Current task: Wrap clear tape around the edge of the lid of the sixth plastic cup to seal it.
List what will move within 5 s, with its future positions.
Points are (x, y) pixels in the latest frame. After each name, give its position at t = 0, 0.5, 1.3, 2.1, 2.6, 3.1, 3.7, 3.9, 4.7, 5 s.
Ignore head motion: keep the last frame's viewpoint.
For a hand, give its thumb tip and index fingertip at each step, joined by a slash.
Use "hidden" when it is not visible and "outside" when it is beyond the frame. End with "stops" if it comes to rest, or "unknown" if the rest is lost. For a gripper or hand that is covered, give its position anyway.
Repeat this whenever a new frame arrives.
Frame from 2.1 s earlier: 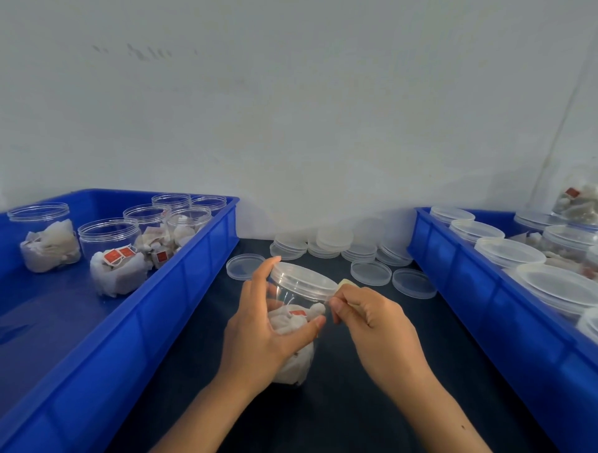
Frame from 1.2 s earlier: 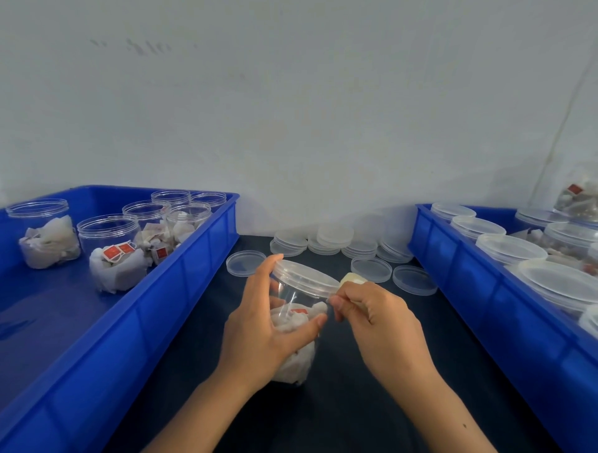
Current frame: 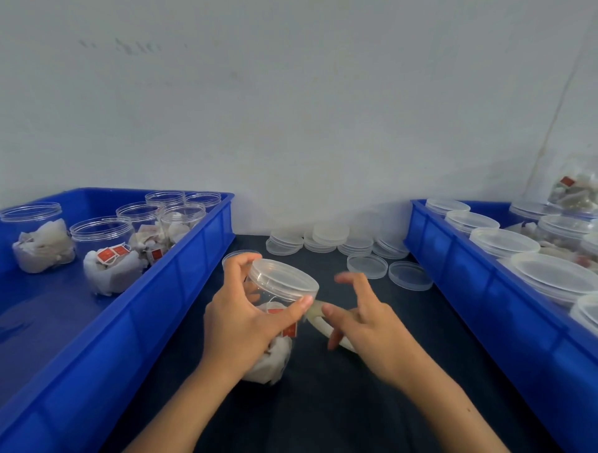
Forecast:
roll of clear tape: (335, 327) (341, 296) (343, 297) (353, 293) (348, 295) (341, 306) (350, 296) (352, 296) (339, 307) (334, 307)
left hand: (312, 305)/(267, 257) (298, 302)/(266, 261) (296, 283)/(272, 271) (305, 299)/(268, 261) (298, 306)/(273, 263) (310, 293)/(269, 250) (306, 306)/(273, 261) (304, 308)/(280, 265) (270, 274)/(267, 247) (312, 300)/(267, 263)
right hand: (322, 301)/(325, 282) (323, 292)/(349, 325) (317, 290)/(343, 321) (322, 292)/(356, 327) (319, 291)/(351, 322) (310, 298)/(341, 335) (328, 296)/(355, 323) (328, 294)/(353, 320) (309, 299)/(339, 332) (302, 305)/(329, 336)

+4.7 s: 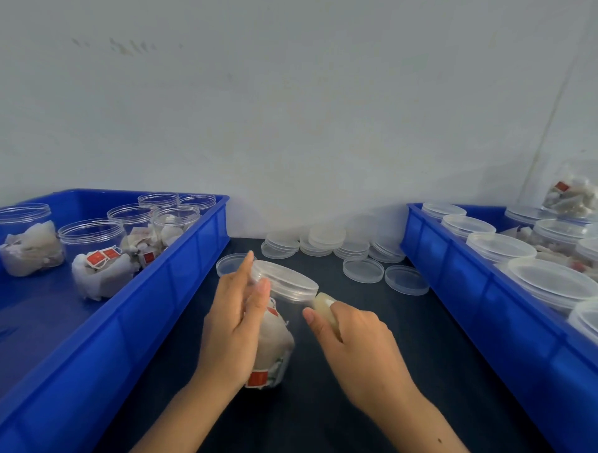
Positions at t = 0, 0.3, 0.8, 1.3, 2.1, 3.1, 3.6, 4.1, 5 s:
clear lidded plastic cup of tea bags: (273, 322) (267, 322) (271, 324) (273, 326) (261, 322) (272, 323) (263, 323) (274, 331) (260, 324)
roll of clear tape: (335, 314) (330, 313) (351, 302) (342, 305) (321, 320) (330, 314) (326, 312) (342, 304) (325, 309)
left hand: (264, 280)/(262, 251) (307, 306)/(261, 268) (302, 315)/(273, 274) (298, 327)/(267, 271) (297, 310)/(260, 268) (311, 315)/(272, 261) (302, 307)/(266, 269) (298, 328)/(265, 268) (288, 309)/(264, 270)
right hand: (305, 305)/(335, 340) (297, 311)/(324, 344) (324, 300)/(349, 329) (316, 301)/(341, 331) (308, 310)/(337, 343) (302, 307)/(333, 341) (314, 306)/(345, 333) (319, 306)/(345, 328) (307, 311)/(353, 336)

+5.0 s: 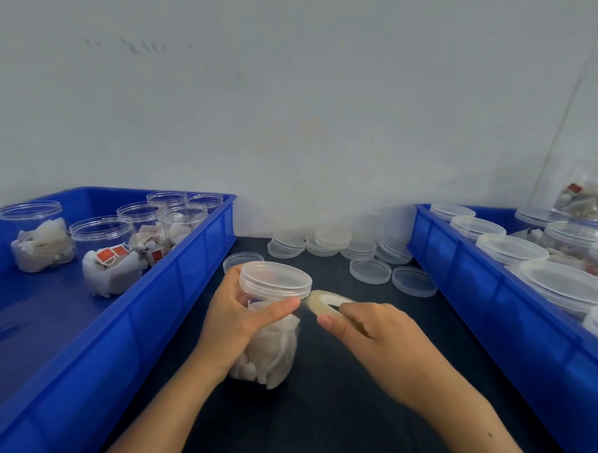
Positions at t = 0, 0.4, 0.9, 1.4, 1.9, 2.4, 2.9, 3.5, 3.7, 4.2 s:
clear lidded plastic cup of tea bags: (269, 323) (275, 331) (282, 327) (269, 324) (272, 326) (276, 323) (282, 320) (285, 317) (281, 318) (277, 302)
roll of clear tape: (335, 309) (352, 299) (345, 308) (334, 315) (348, 303) (342, 309) (346, 312) (341, 310) (336, 310) (341, 304)
left hand: (297, 308)/(272, 269) (302, 321)/(289, 275) (300, 305)/(286, 260) (294, 308)/(271, 264) (300, 321)/(283, 268) (300, 310)/(283, 271) (326, 316)/(281, 260) (332, 329)/(286, 264) (331, 331)/(278, 263) (334, 320)/(280, 249)
right hand: (317, 311)/(362, 337) (324, 299)/(363, 327) (318, 299)/(356, 338) (308, 317)/(353, 342) (318, 302)/(355, 332) (318, 299)/(350, 336) (320, 306)/(336, 339) (325, 310)/(339, 337) (318, 312)/(337, 337) (323, 308)/(344, 331)

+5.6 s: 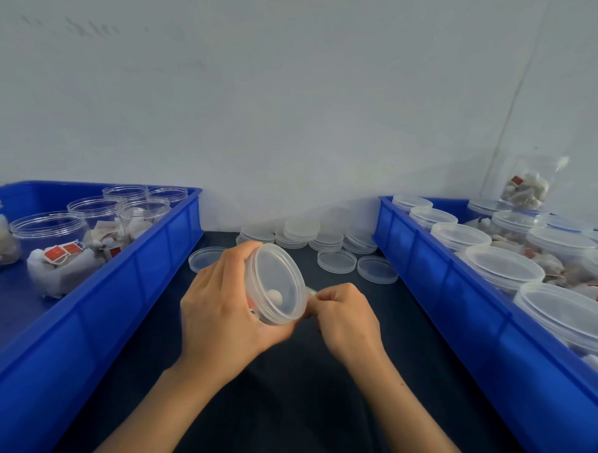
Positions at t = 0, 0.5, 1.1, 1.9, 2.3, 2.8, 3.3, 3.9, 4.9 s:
clear lidded plastic cup of tea bags: (257, 297) (245, 291) (230, 289) (256, 294) (264, 293) (267, 296) (255, 296) (247, 296) (258, 288)
roll of clear tape: (313, 296) (313, 288) (299, 297) (311, 292) hidden hidden hidden (309, 291) (315, 287)
left hand: (300, 318)/(259, 249) (293, 307)/(245, 240) (279, 308)/(230, 241) (304, 310)/(257, 249) (308, 313)/(262, 247) (323, 314)/(264, 244) (313, 314)/(262, 241) (293, 319)/(256, 249) (324, 305)/(260, 235)
right hand: (309, 303)/(316, 317) (303, 291)/(311, 310) (286, 301)/(304, 316) (319, 300)/(321, 317) (321, 296)/(325, 312) (314, 300)/(312, 318) (303, 287)/(295, 316) (291, 297)/(296, 321) (308, 290)/(303, 313)

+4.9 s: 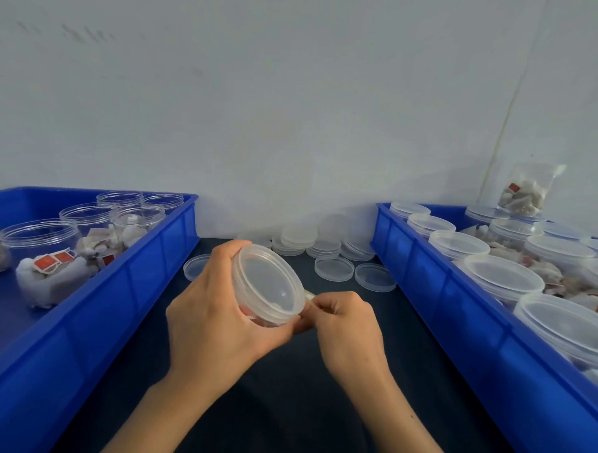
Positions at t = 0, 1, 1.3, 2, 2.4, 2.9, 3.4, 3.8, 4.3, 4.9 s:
clear lidded plastic cup of tea bags: (252, 301) (254, 327) (253, 325) (257, 312) (264, 310) (263, 317) (262, 315) (254, 327) (250, 320) (253, 319)
roll of clear tape: (311, 298) (307, 297) (302, 300) (314, 291) (320, 311) (330, 339) (320, 341) (314, 316) (299, 297) (326, 290)
left hand: (320, 319)/(255, 246) (298, 306)/(235, 262) (296, 334)/(256, 261) (303, 334)/(259, 262) (308, 339)/(263, 262) (301, 338)/(258, 267) (307, 338)/(257, 269) (287, 316)/(242, 264) (307, 299)/(232, 246) (298, 309)/(242, 255)
right hand: (304, 301)/(299, 325) (301, 290)/(286, 312) (299, 295)/(286, 321) (303, 297)/(295, 320) (310, 299)/(297, 323) (309, 299)/(293, 319) (311, 304)/(293, 311) (305, 294)/(290, 318) (297, 297)/(293, 322) (309, 297)/(315, 306)

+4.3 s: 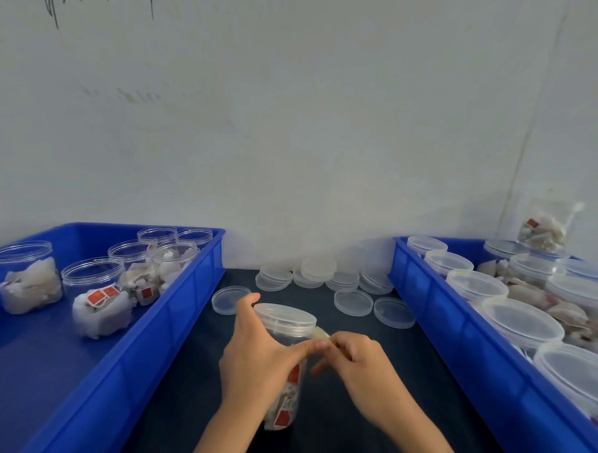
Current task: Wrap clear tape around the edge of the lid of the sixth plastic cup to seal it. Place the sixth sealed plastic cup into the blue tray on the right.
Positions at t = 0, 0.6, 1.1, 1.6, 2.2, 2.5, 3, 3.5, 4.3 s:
clear lidded plastic cup of tea bags: (279, 362) (282, 362) (277, 347) (284, 349) (294, 340) (311, 351) (300, 340) (301, 365) (340, 361)
roll of clear tape: (322, 339) (347, 333) (335, 338) (334, 338) (340, 331) (398, 311) (352, 328) (350, 367) hidden
left hand: (332, 346)/(261, 288) (323, 355)/(271, 298) (332, 363)/(270, 293) (333, 355)/(289, 297) (351, 350)/(290, 293) (365, 387)/(313, 308) (344, 361)/(294, 297) (339, 352)/(281, 295) (368, 312)/(308, 284)
right hand: (321, 339)/(317, 363) (332, 340)/(337, 348) (319, 343)/(327, 352) (321, 336)/(329, 347) (338, 335)/(341, 348) (402, 303)/(401, 325) (337, 331)/(337, 343) (321, 364)/(318, 347) (360, 307)/(338, 296)

